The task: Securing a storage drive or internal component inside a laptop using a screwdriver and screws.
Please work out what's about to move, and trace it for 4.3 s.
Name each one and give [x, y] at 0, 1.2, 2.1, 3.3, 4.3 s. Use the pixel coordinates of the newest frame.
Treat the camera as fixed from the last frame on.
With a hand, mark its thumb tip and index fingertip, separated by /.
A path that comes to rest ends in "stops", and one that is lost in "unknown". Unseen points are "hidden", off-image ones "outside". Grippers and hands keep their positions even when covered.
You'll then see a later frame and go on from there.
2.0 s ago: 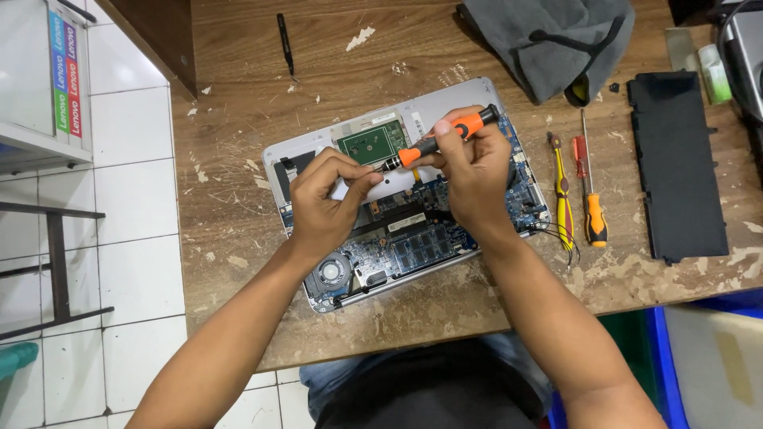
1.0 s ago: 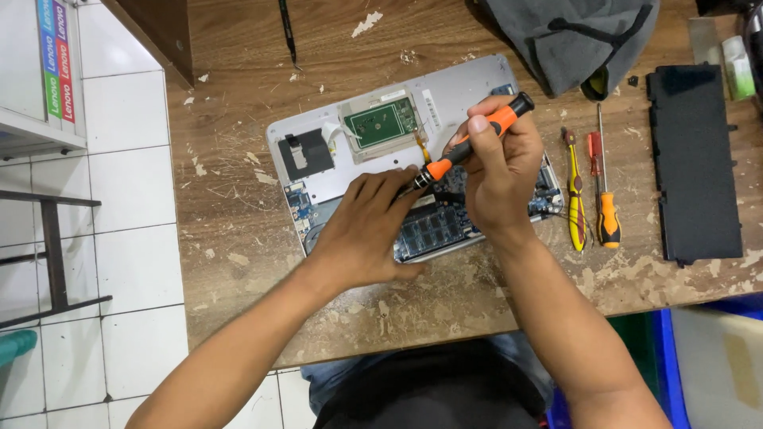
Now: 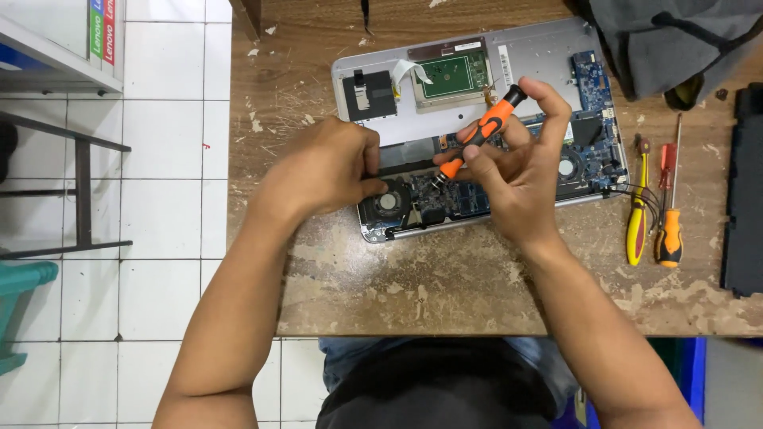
orange and black precision screwdriver: [480, 133] [432, 166] [445, 168] [450, 161] [438, 164]
left hand: [379, 194]/[369, 185] [368, 214]/[373, 179] [367, 229]/[374, 182] [386, 194]/[380, 185] [391, 197]/[380, 185]
right hand: [468, 146]/[518, 90] [419, 189]/[457, 136] [433, 183]/[482, 131] [444, 175]/[490, 123] [429, 178]/[465, 133]

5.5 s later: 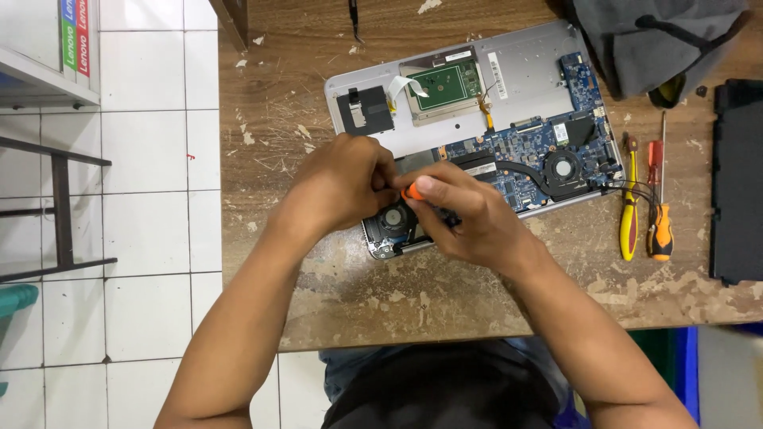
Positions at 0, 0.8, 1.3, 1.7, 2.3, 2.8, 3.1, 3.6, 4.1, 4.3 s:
orange and black precision screwdriver: [415, 191] [408, 198] [425, 203] [424, 218] [434, 219] [435, 211] [433, 216] [433, 220] [430, 212] [440, 206]
opened silver laptop with exposed motherboard: [473, 141] [476, 147] [480, 149] [481, 160] stops
left hand: [388, 204]/[391, 199] [381, 203]/[387, 204] [389, 207]/[393, 203] [397, 223]/[403, 214] [400, 229]/[400, 221] stops
right hand: [409, 203]/[416, 181] [409, 207]/[401, 199] [420, 215]/[421, 199] [422, 229]/[429, 218] [422, 231]/[432, 212] [425, 225]/[434, 193] [422, 231]/[431, 208] [421, 229]/[428, 210] [428, 227]/[429, 203] [423, 224]/[436, 191]

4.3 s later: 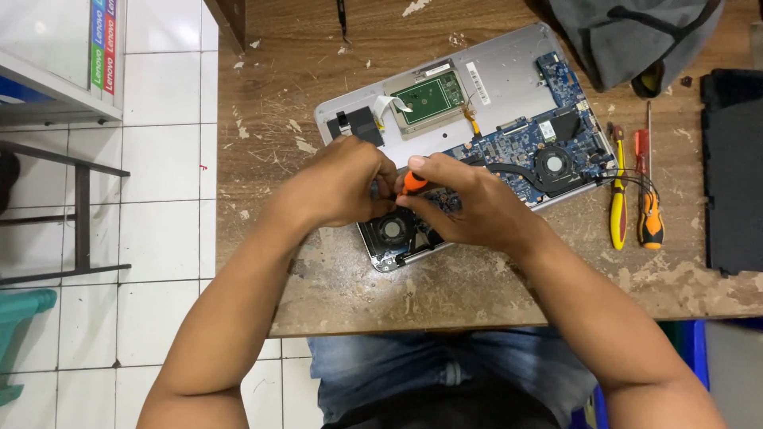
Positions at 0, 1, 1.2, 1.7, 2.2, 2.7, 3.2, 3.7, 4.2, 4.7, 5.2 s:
orange and black precision screwdriver: [412, 181] [412, 181] [412, 182] [407, 185] [398, 207] [430, 173] [424, 181] [422, 183] stops
left hand: [384, 214]/[385, 205] [381, 216]/[385, 206] [380, 215]/[384, 205] [381, 215]/[386, 202] [383, 209]/[388, 206] [387, 206]/[393, 202] [380, 199]/[385, 200] [364, 214]/[364, 213] stops
right hand: [400, 203]/[404, 162] [402, 200]/[407, 167] [404, 202]/[408, 167] [404, 205]/[402, 173] [402, 213]/[392, 195] [413, 194]/[431, 150] [409, 202]/[420, 160] [406, 202]/[422, 165] [405, 207]/[406, 173] [405, 205]/[419, 171] [405, 207]/[419, 174]

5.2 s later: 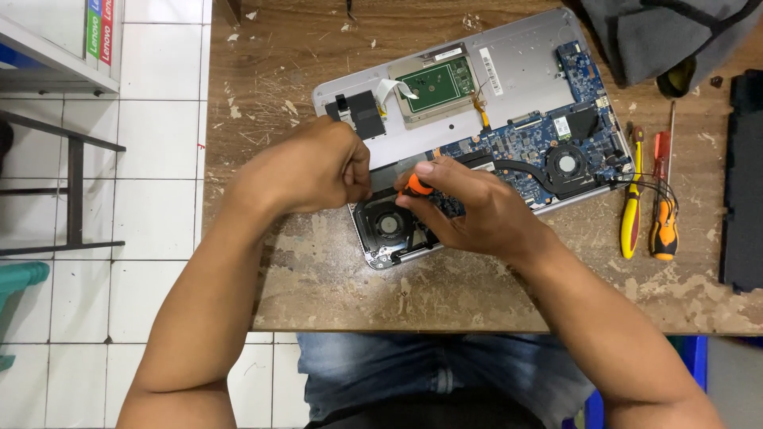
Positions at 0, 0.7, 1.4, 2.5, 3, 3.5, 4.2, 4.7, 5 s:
orange and black precision screwdriver: [418, 184] [410, 185] [408, 186] [411, 185] [456, 170] [462, 178] [455, 178] [456, 174] [457, 172]
opened silver laptop with exposed motherboard: [471, 138] [471, 141] [470, 144] [471, 143] [472, 144] [469, 144] [468, 151] [459, 188] [458, 196]
left hand: [354, 205]/[357, 202] [373, 203]/[377, 201] [375, 198]/[390, 200] [383, 207]/[401, 192] [433, 216]/[442, 168] [460, 255]/[448, 181] [438, 262]/[438, 193] [424, 292]/[432, 203] [424, 301]/[431, 205]
right hand: [402, 204]/[419, 170] [406, 204]/[415, 175] [406, 207]/[405, 176] [403, 206]/[406, 171] [433, 181]/[467, 144] [440, 175]/[448, 141] [437, 171]/[436, 137] [433, 170]/[436, 132] [434, 169]/[438, 131]

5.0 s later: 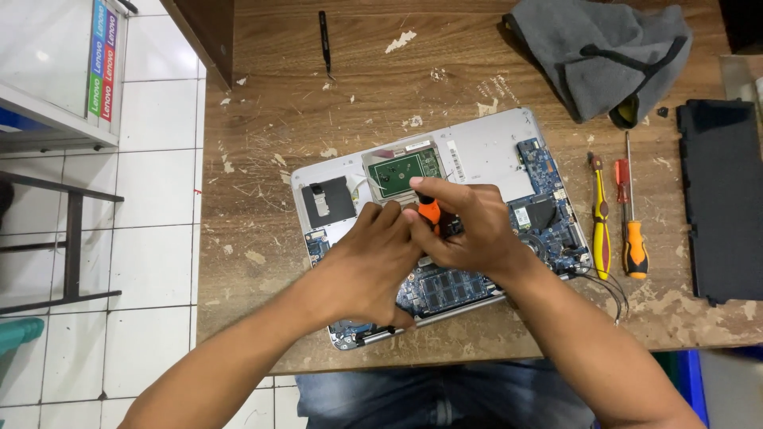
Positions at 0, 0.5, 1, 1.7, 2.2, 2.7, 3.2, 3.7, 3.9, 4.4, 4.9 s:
orange and black precision screwdriver: [429, 211] [440, 201] [465, 146] [473, 138] [471, 139] [479, 143] [488, 146] stops
left hand: [413, 333]/[413, 240] [440, 252]/[425, 240] [410, 186]/[394, 194] [392, 184]/[406, 161] [397, 186]/[401, 163] [416, 195]/[408, 181] [421, 202]/[418, 194] [419, 200]/[418, 193] [419, 196]/[417, 192] [416, 196]/[415, 188] [427, 237]/[399, 212]
right hand: [409, 209]/[407, 177] [424, 189]/[436, 153] [447, 155]/[484, 105] [455, 137]/[485, 112] [453, 140]/[483, 115] [467, 137]/[497, 114] [477, 134]/[507, 112] stops

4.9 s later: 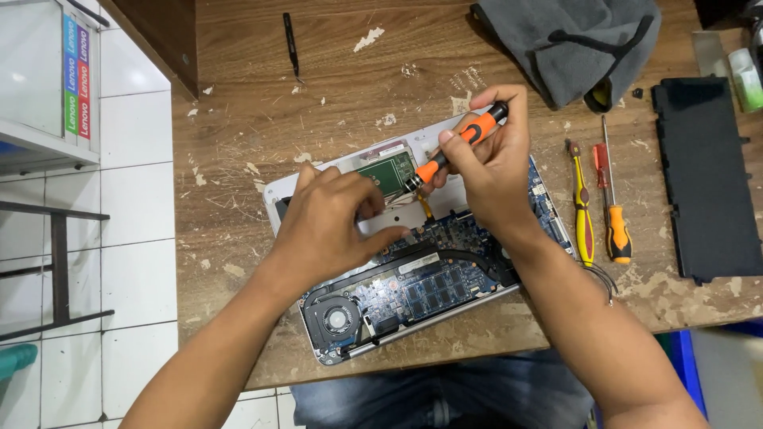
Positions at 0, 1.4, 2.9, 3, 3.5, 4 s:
orange and black precision screwdriver: [458, 145] [441, 170] [401, 194] [402, 194] [400, 186] [370, 209]
opened silver laptop with exposed motherboard: [416, 236] [415, 204] [413, 190] [415, 186] [413, 177] [412, 176]
left hand: [407, 238]/[376, 215] [429, 259]/[413, 213] [417, 299]/[403, 224] [417, 291]/[402, 220] [360, 237]/[365, 221] [315, 278]/[290, 269]
right hand: [443, 131]/[475, 111] [428, 152]/[455, 118] [391, 190]/[409, 130] [391, 189]/[410, 130] [393, 191]/[413, 118] [365, 229]/[382, 156]

